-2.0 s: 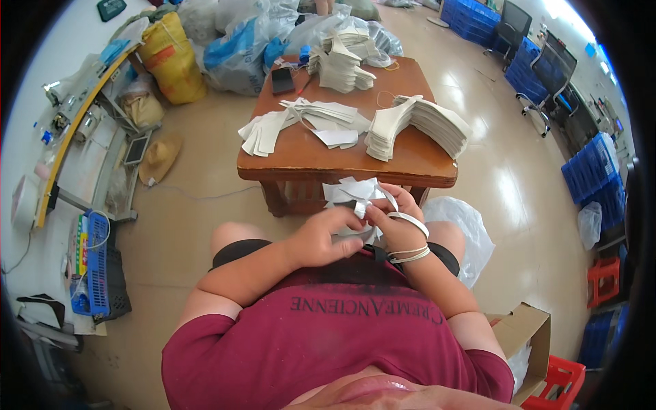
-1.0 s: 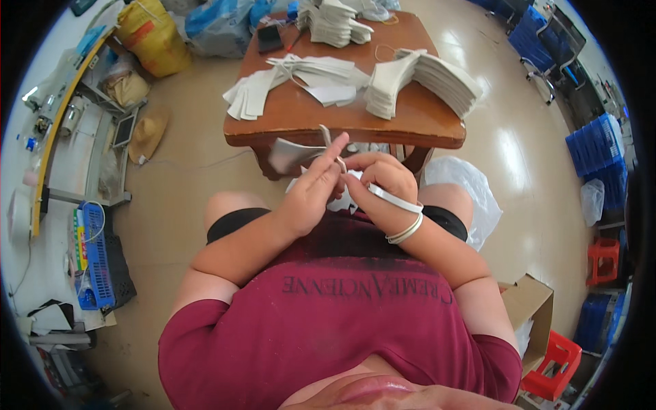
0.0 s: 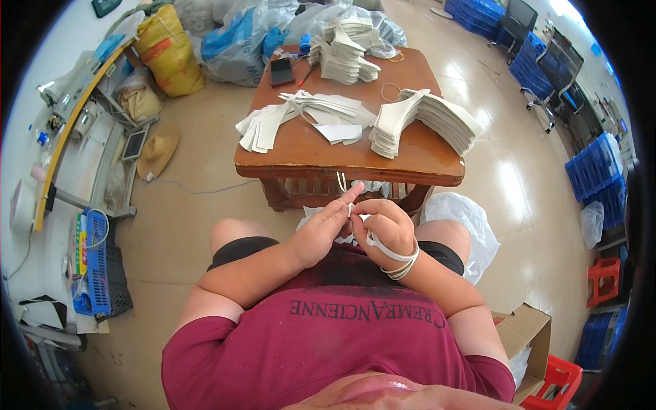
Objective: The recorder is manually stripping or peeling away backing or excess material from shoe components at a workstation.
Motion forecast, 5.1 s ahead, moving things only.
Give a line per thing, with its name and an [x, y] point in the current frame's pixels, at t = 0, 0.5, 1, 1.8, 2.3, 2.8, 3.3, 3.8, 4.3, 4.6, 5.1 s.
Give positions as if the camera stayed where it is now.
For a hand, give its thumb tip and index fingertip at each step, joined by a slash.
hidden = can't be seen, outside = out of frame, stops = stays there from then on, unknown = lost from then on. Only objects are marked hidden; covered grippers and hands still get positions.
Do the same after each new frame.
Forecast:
bunch of white backing paper: [343, 232] [349, 233] [358, 234] [355, 235] [348, 235] [354, 234] [365, 221] [403, 221] [392, 216] [371, 219] [377, 239]
white cross-shaped shoe piece: [344, 195] [338, 184] [351, 190] [359, 203] [345, 209] [344, 202] [305, 178] [156, 174] [333, 267] [319, 236] [346, 209]
white cross-shaped shoe piece: hidden hidden hidden hidden hidden hidden [372, 183] [430, 185] [383, 169] [373, 178] [366, 213]
left hand: [345, 208]/[359, 189] [349, 219]/[360, 189] [355, 222]/[361, 191] [352, 217]/[358, 200] [333, 200]/[343, 193] [347, 212]/[349, 178] [292, 179]/[300, 150] [139, 174]/[150, 148] [288, 261]/[316, 249] [357, 216]/[349, 212] [345, 228]/[330, 211]
right hand: [357, 219]/[368, 224] [358, 220]/[369, 224] [357, 218]/[371, 222] [361, 217]/[373, 223] [363, 216]/[376, 223] [365, 211]/[379, 218] [402, 187]/[411, 195] [456, 184]/[464, 194] [411, 158]/[422, 164] [384, 170]/[398, 173] [377, 196]/[391, 197]

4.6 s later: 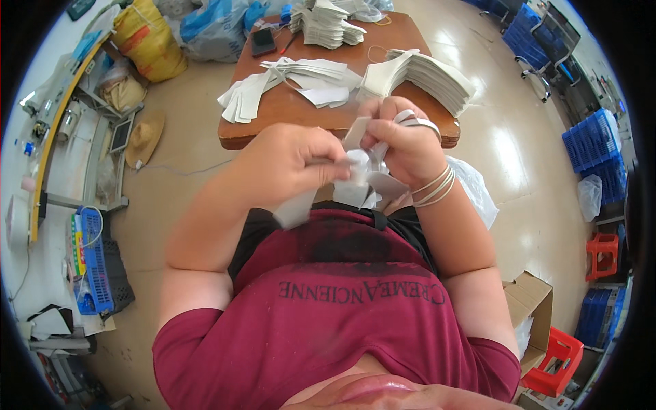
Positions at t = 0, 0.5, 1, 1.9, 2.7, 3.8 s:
bunch of white backing paper: [361, 179] [369, 201] [372, 186] [362, 208] [335, 169] [334, 158]
white cross-shaped shoe piece: [305, 200] [333, 170] [303, 135] [318, 145] [287, 108] [273, 98]
white cross-shaped shoe piece: [361, 135] [355, 172] [314, 133] [330, 143] [296, 100] [276, 95]
left hand: [345, 175]/[336, 172] [334, 191]/[316, 173] [306, 146]/[297, 125] [306, 161]/[305, 94] [277, 130]/[298, 107] [249, 114]/[269, 99]
right hand: [372, 126]/[387, 129] [366, 154]/[381, 155] [379, 165]/[402, 166] [352, 199]/[375, 196] [318, 163]/[342, 147] [338, 116]/[344, 118]

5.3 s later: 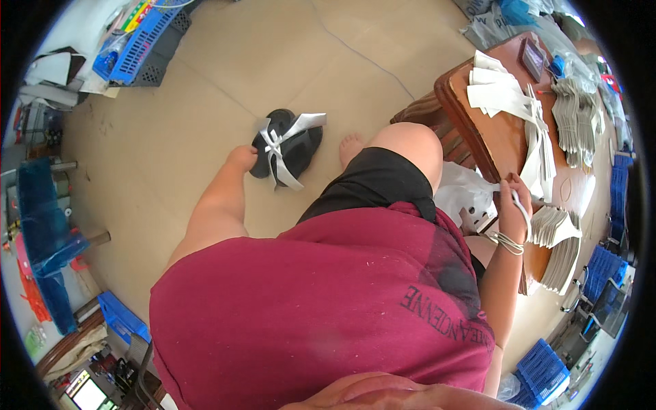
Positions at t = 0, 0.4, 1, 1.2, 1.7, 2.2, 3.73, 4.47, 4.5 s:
bunch of white backing paper: [463, 195] [461, 186] [466, 211] [474, 243] [508, 296] hidden [485, 276] [487, 268] [487, 269]
white cross-shaped shoe piece: [271, 143] [261, 136] [228, 143] [233, 89] [555, 330] [535, 329] [537, 263] [549, 232] [550, 236]
white cross-shaped shoe piece: [271, 143] [261, 136] [228, 144] [234, 90] [558, 337] [543, 345] [545, 272] [558, 238] [559, 242]
left hand: [254, 154]/[253, 152] [274, 144]/[271, 142] [224, 130]/[222, 133] [243, 66]/[242, 71] [479, 284]/[531, 283] [501, 305]/[530, 273] [518, 263]/[541, 231] [519, 246]/[539, 225] [519, 243]/[540, 225]
right hand: [503, 183]/[504, 185] [493, 202]/[497, 204] [479, 217]/[487, 231] [483, 245]/[490, 259] [533, 287]/[522, 287] [469, 296]/[473, 291] [499, 263]/[501, 277] [517, 260]/[511, 272] [517, 260]/[510, 271]

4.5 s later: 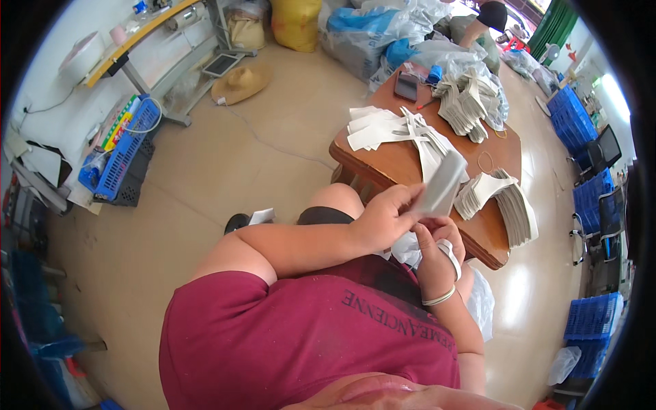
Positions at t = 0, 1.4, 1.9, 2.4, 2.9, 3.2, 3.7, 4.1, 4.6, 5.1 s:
bunch of white backing paper: [407, 248] hidden [410, 250] [462, 267] [462, 252] [454, 255] [450, 264] [434, 262] [431, 263] [407, 243]
white cross-shaped shoe piece: [438, 189] [376, 263] [364, 216] [420, 164] [412, 136] [417, 141] stops
white cross-shaped shoe piece: [441, 184] [407, 207] [437, 220] [499, 268] [493, 244] [472, 225] [471, 194] [424, 175] [445, 231] [403, 206]
left hand: [423, 214]/[433, 191] [377, 249]/[364, 240] [368, 217]/[381, 213] [424, 163]/[412, 163] [416, 115]/[413, 96] [435, 235]/[446, 214] [448, 238]/[457, 235] [416, 150]/[434, 150] [428, 230]/[438, 205] [392, 200]/[401, 193]
right hand: [428, 227]/[431, 239] [391, 246]/[411, 251] [434, 243]/[445, 249] [486, 307]/[502, 312] [483, 278]/[500, 288] [466, 249]/[484, 260] [465, 234]/[480, 248] [444, 246]/[464, 257] [458, 242]/[470, 254] [425, 211]/[444, 226]

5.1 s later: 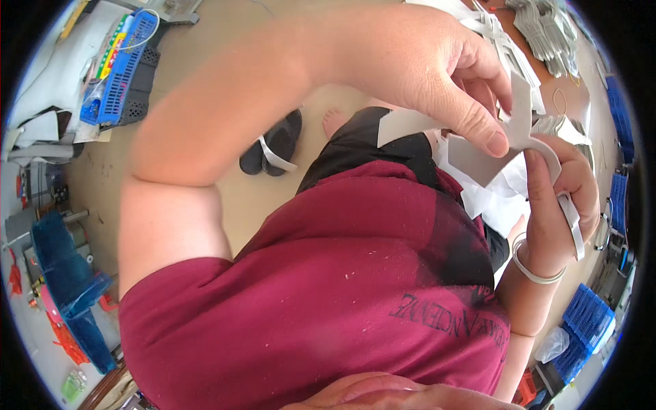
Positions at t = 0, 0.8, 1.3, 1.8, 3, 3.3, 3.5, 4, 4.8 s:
bunch of white backing paper: [494, 193] [522, 198] [524, 225] [524, 228] [512, 211] [511, 214] [508, 214] [502, 209] [524, 210]
white cross-shaped shoe piece: [507, 138] [530, 64] [552, 197] [553, 195] [546, 165] [547, 168] [536, 175] [531, 168] [538, 143]
left hand: [507, 131]/[510, 118] [541, 42]/[538, 41] [542, 188]/[552, 188] [538, 192]/[553, 193] [543, 152]/[547, 157] [543, 156]/[544, 164] [544, 149]/[542, 159] [535, 147]/[535, 157] [550, 111]/[550, 127]
right hand: [529, 156]/[550, 192] [562, 210]/[567, 214] [542, 223]/[552, 221] [547, 219]/[560, 213] [537, 188]/[563, 177] [539, 188]/[566, 175] [531, 195]/[556, 181] [527, 189]/[550, 175] [536, 213]/[549, 219]

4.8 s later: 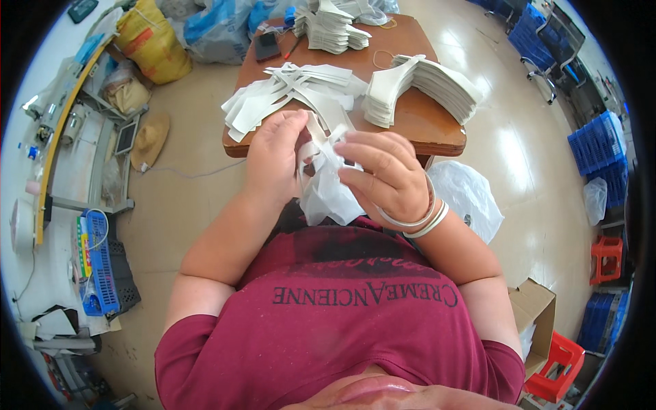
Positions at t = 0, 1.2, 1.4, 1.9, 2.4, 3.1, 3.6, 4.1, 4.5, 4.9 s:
bunch of white backing paper: [330, 190] [393, 186] [383, 191] [380, 190] [430, 176] [427, 146] [421, 150] [408, 137] [338, 176] [320, 186]
white cross-shaped shoe piece: [292, 90] [292, 90] [292, 90] [292, 90] [292, 90] [292, 90] [292, 90] [292, 90] [302, 84] [298, 74]
white cross-shaped shoe piece: [316, 138] [184, 67] [238, 62] [358, 88] [415, 78] [412, 64] stops
left hand: [300, 114]/[313, 119] [156, 53]/[171, 53] [200, 33]/[218, 37] [331, 43]/[344, 57] [381, 70]/[390, 70] [400, 71]/[400, 65] [401, 73]/[399, 63] [289, 69]/[287, 66] [300, 91]/[283, 84] [284, 72]/[269, 60]
right hand: [356, 177]/[349, 173] [467, 207]/[467, 205] [440, 188]/[444, 189] [408, 171]/[425, 175] [490, 124]/[499, 139] [476, 82]/[481, 90] [475, 92]/[479, 97] [416, 159]/[420, 155] [357, 198]/[341, 192] [336, 181]/[329, 177]

